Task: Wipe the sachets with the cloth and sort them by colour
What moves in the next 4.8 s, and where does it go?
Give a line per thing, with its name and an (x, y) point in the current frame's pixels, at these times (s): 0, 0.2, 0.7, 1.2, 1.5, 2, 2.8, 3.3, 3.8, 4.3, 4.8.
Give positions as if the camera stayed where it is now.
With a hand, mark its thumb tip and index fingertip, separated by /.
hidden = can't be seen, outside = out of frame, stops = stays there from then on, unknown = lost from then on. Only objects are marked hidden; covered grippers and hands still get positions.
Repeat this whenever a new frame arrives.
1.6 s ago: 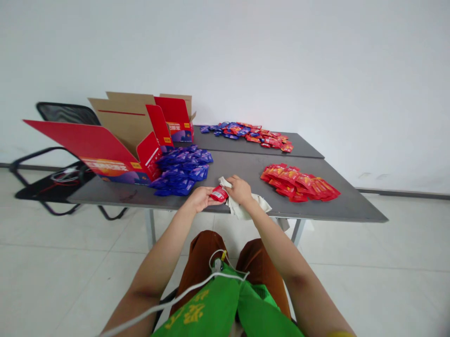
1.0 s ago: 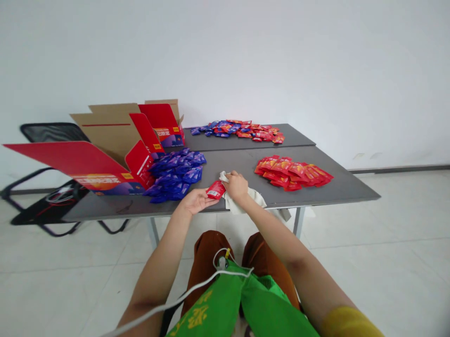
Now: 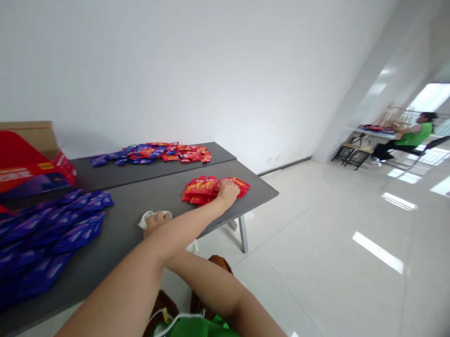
white cloth: (150, 224) (148, 220) (148, 219) (182, 243) (168, 249) (169, 246) (171, 241) (159, 254) (159, 257) (167, 252) (172, 233)
red sachet: hidden hidden hidden hidden hidden (170, 157) (165, 174) (162, 195) (157, 228) (138, 250) (143, 238)
left hand: (234, 186)/(235, 186) (238, 192)/(237, 190) (235, 193)/(237, 191) (194, 167)/(194, 165) (145, 173)/(143, 173) (170, 160)/(165, 155) (165, 178)/(156, 176) (139, 249)/(136, 243) (132, 250)/(128, 241) (136, 250)/(130, 237) (138, 246)/(131, 245)

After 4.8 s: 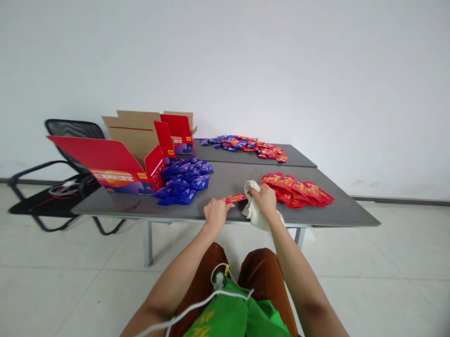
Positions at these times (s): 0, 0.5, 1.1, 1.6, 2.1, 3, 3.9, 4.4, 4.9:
white cloth: (254, 206) (239, 212) (244, 214) (242, 215) (242, 214) (256, 222) (247, 209) hidden hidden
red sachet: (235, 199) (230, 200) (224, 202) (224, 201) (232, 170) (280, 178) hidden hidden hidden
left hand: (233, 203)/(226, 201) (226, 200)/(227, 202) (222, 201)/(227, 201) (223, 199)/(227, 200) (228, 169)/(227, 174) (279, 175)/(280, 174) (232, 151)/(231, 152) (242, 151)/(241, 148) (243, 145)/(245, 141)
right hand: (250, 187)/(254, 192) (227, 201)/(228, 199) (230, 196)/(234, 197) (230, 199)/(234, 200) (235, 200)/(239, 197) (238, 199)/(238, 195) (244, 201)/(243, 190) unknown

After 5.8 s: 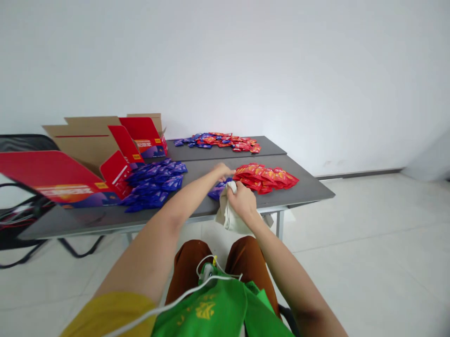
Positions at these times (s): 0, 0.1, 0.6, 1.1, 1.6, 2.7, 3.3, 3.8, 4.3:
white cloth: (231, 210) (227, 199) (227, 209) (227, 198) (229, 196) (212, 193) (216, 204) (211, 197) (221, 196)
blue sachet: (219, 189) (214, 190) (224, 181) hidden hidden hidden (195, 192) (193, 187) (190, 181)
left hand: (234, 172)/(229, 175) (234, 171)/(229, 178) (211, 200)/(215, 194) (207, 203)/(214, 190) (203, 205)/(215, 190) (200, 193)/(203, 185) (196, 185)/(199, 187) (195, 186)/(196, 185) (185, 186)/(189, 189)
right hand: (229, 187)/(233, 188) (229, 184)/(232, 185) (213, 191)/(216, 189) (219, 180)/(221, 179) (217, 178)/(220, 178) (211, 181)/(212, 174) (206, 186)/(205, 185) (197, 183)/(203, 187) (213, 182)/(217, 184)

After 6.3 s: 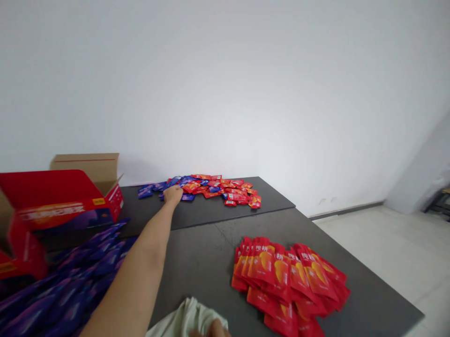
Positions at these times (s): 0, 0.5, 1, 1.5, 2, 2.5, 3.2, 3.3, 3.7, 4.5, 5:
red sachet: hidden (188, 185) (181, 221) outside outside outside outside outside outside outside outside

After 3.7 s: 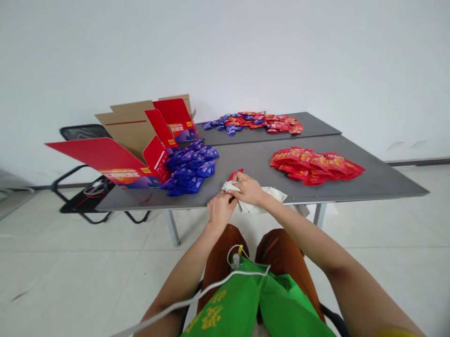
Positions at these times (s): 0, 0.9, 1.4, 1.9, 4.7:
white cloth: (250, 198) (256, 191) (255, 187) (248, 193) (254, 190)
red sachet: (236, 176) (234, 185) (234, 177) (224, 183) hidden
left hand: (237, 198)/(237, 199) (236, 199)/(236, 196) (238, 187)/(233, 187) (219, 179)/(222, 183) (231, 123)/(229, 124)
right hand: (229, 191)/(233, 191) (231, 189)/(232, 186) (240, 167)/(242, 168) (229, 179)/(228, 176) (244, 169)/(245, 166)

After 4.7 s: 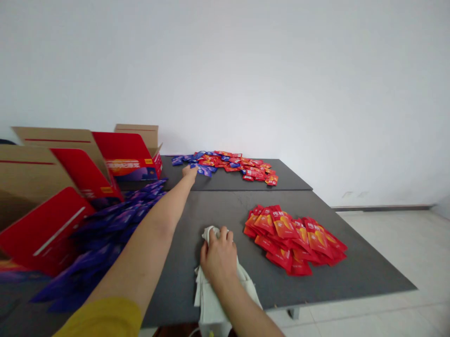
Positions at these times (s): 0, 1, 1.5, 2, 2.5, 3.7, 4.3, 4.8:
white cloth: (218, 286) (218, 304) (222, 303) (219, 309) (233, 270) (211, 308) (211, 306) (221, 300)
blue sachet: (203, 169) (200, 256) (194, 288) (193, 293) (199, 286) (170, 282) (171, 281) (175, 279)
left hand: (201, 168)/(199, 168) (176, 242)/(188, 236) (178, 280)/(193, 254) (179, 284)/(192, 259) (194, 316)/(184, 273) (170, 284)/(174, 272) (174, 280)/(176, 274) (175, 290)/(177, 282)
right hand: (207, 243)/(209, 237) (202, 271)/(207, 258) (197, 278)/(203, 261) (186, 285)/(192, 262) (225, 231)/(230, 224) (179, 285)/(182, 267) (182, 283)/(183, 270) (198, 270)/(198, 253)

